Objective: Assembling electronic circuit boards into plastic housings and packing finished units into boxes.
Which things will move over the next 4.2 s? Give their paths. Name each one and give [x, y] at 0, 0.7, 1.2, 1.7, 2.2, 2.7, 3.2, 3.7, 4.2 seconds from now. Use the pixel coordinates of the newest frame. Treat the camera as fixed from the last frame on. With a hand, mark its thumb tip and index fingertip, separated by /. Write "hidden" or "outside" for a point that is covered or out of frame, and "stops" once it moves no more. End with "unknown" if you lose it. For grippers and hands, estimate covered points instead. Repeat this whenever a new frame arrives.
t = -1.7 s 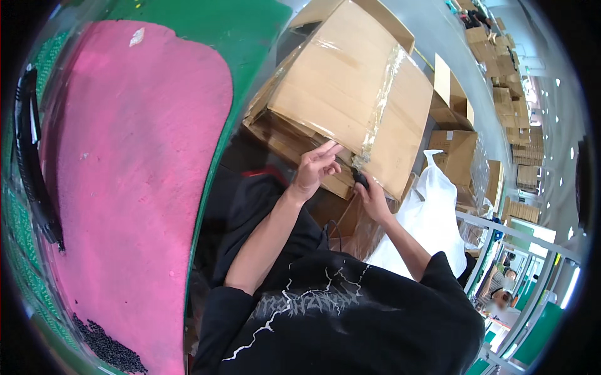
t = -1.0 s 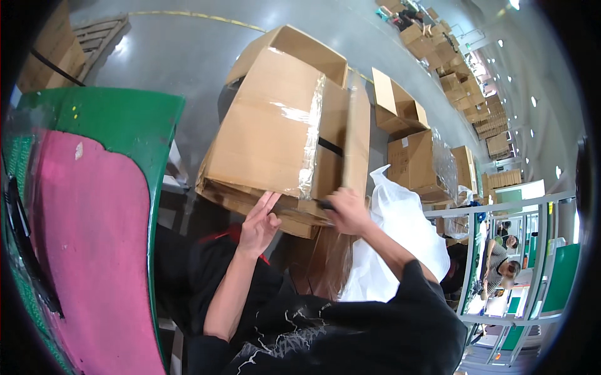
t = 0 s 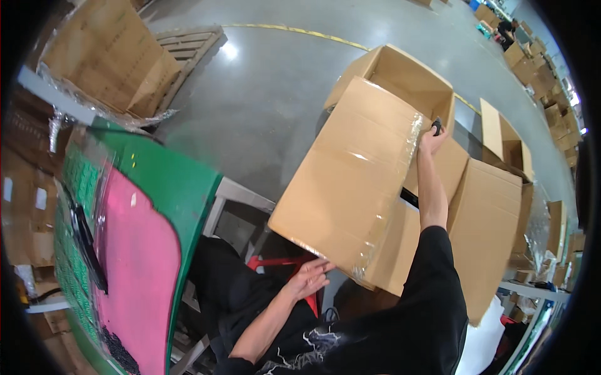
large taped cardboard box: [385, 187] [378, 185] [384, 191] [374, 185] [383, 190] [382, 187] [383, 190] [386, 195] [377, 198]
black utility knife: [437, 127] [421, 114] [424, 120] [417, 113] [421, 120] [420, 115] [421, 118] hidden hidden
left hand: [318, 270]/[330, 258] [319, 270]/[330, 257] [338, 252]/[343, 253] [325, 271]/[332, 263] [336, 286]/[344, 272] [341, 282]/[350, 270] [343, 284]/[349, 273] [338, 284]/[342, 258] [296, 239]/[294, 242]
right hand: [432, 124]/[439, 125] [425, 117]/[426, 111] [429, 118]/[427, 113] [421, 114]/[421, 110] [425, 121]/[427, 116] [422, 118]/[426, 113] [422, 119]/[426, 115] [424, 129]/[423, 124] [389, 139]/[389, 133]

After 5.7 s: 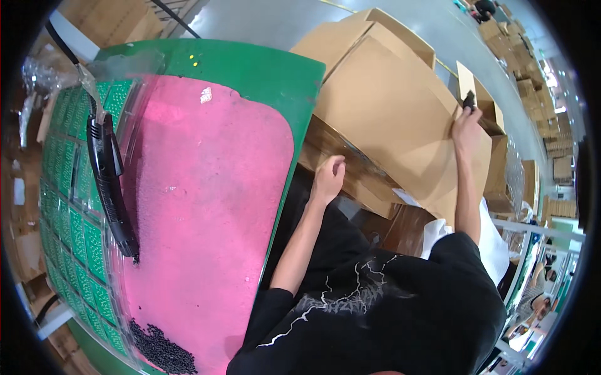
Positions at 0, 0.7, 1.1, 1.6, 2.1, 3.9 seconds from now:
large taped cardboard box: [390, 136] [386, 140] [385, 130] [381, 128] [387, 123] [372, 129]
black utility knife: [469, 101] [386, 223] [382, 213] [359, 158] [333, 153] [495, 110]
left hand: [344, 168]/[343, 160] [366, 231]/[383, 217] [358, 216]/[374, 195] [347, 205]/[345, 201] [348, 204]/[341, 211] [354, 201]/[348, 215]
right hand: [465, 114]/[469, 118] [389, 233]/[393, 223] [380, 218]/[388, 208] [366, 163]/[365, 153] [341, 156]/[344, 148] [511, 115]/[507, 108]

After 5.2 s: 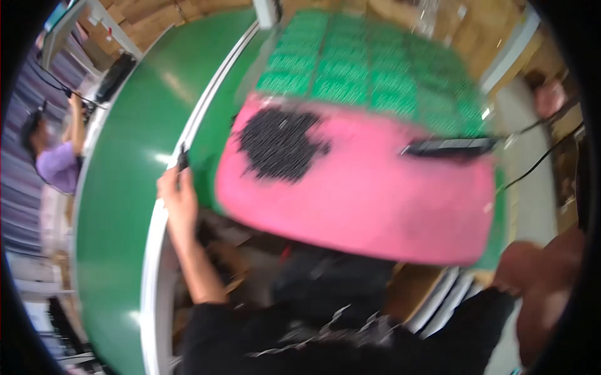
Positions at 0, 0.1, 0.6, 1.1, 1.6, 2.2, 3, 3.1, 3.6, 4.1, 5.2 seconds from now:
black utility knife: [182, 160] [191, 184] [206, 176] stops
glossy black plastic housing: hidden hidden hidden [427, 312] [436, 296] hidden [380, 242] [382, 240] [375, 217] stops
green circuit board: hidden hidden [415, 69] [415, 69] [415, 69] [415, 69] [415, 69] [415, 69] [411, 70] [409, 70] [357, 233]
left hand: [185, 173]/[180, 166] [196, 193]/[192, 187] [207, 179]/[201, 171] [199, 195]/[201, 188] [336, 254]/[343, 254] [332, 278]/[341, 280] [326, 216]/[343, 181] [342, 203]/[354, 176] [329, 171]/[313, 165] [328, 169]/[314, 161] [322, 235]/[342, 197]

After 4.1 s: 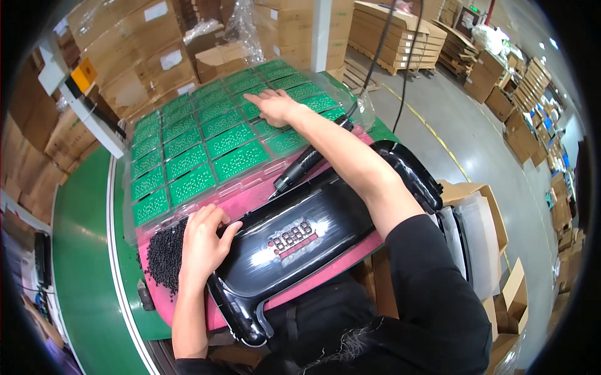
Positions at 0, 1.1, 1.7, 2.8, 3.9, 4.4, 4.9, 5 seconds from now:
green circuit board: [257, 109] [303, 253] [306, 247] [291, 235] [292, 216] stops
black electric screwdriver: [308, 161] [308, 161] [308, 161] [308, 161] [279, 144] [292, 127] [316, 164] [315, 168]
bunch of small black screws: hidden hidden hidden hidden [208, 219] [220, 193] [272, 212] [272, 214]
left hand: [239, 226]/[224, 227] [274, 277]/[266, 234] [282, 276]/[273, 237] [272, 265]/[262, 228] [207, 221]/[207, 215] [221, 197]/[218, 192] [269, 220]/[267, 212] [270, 221]/[267, 213]
right hand: [267, 116]/[246, 96] [324, 235]/[327, 223] [348, 248]/[333, 217] [330, 230]/[314, 202] [281, 120]/[297, 106] [287, 99]/[276, 105] [353, 119]/[339, 116] [356, 124]/[339, 119]

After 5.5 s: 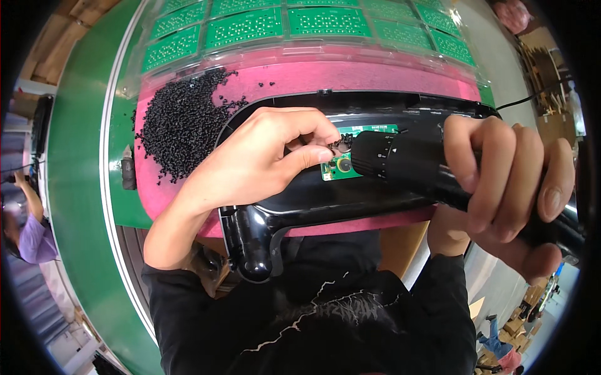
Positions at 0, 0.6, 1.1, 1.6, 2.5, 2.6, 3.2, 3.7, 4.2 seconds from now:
black electric screwdriver: [455, 178] [504, 119] [500, 112] [484, 173] [453, 209] [455, 212] [456, 212] [464, 157] [467, 94]
bunch of small black screws: [334, 146] [335, 167] [335, 164] [336, 145] [333, 153] [334, 153] [319, 119] [320, 115] [322, 129]
left hand: [329, 151]/[331, 142] [326, 169]/[333, 161] [327, 167]/[332, 159] [335, 144]/[338, 139] [335, 147]/[342, 147] [335, 145]/[343, 145] [323, 126]/[327, 122] [318, 118]/[316, 111] [321, 133]/[320, 124]
right hand: [532, 283]/[550, 213] [542, 128]/[502, 82] [531, 135]/[480, 83] [567, 242]/[562, 184] [512, 316]/[529, 252] [512, 321]/[528, 256] [497, 331]/[523, 244] [526, 220]/[472, 111] [479, 137]/[402, 67]

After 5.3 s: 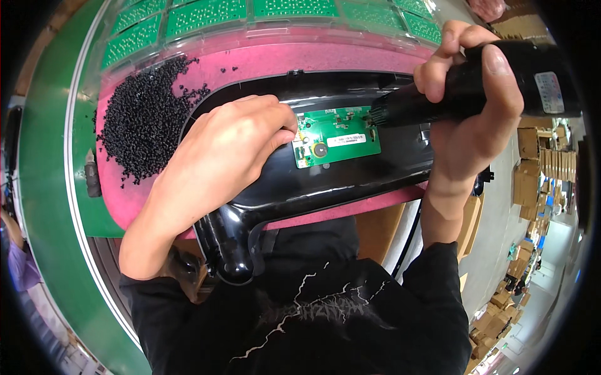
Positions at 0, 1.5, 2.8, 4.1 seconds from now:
black electric screwdriver: [465, 89] [441, 163] [420, 192] [509, 168]
bunch of small black screws: [290, 131] [311, 139] [302, 131] hidden
left hand: [285, 132]/[284, 126] [308, 136]/[305, 129] [295, 141]/[287, 131] unknown
right hand: [500, 65]/[455, 31] [556, 189]/[494, 111] [449, 319]/[417, 161] [552, 184]/[514, 115]

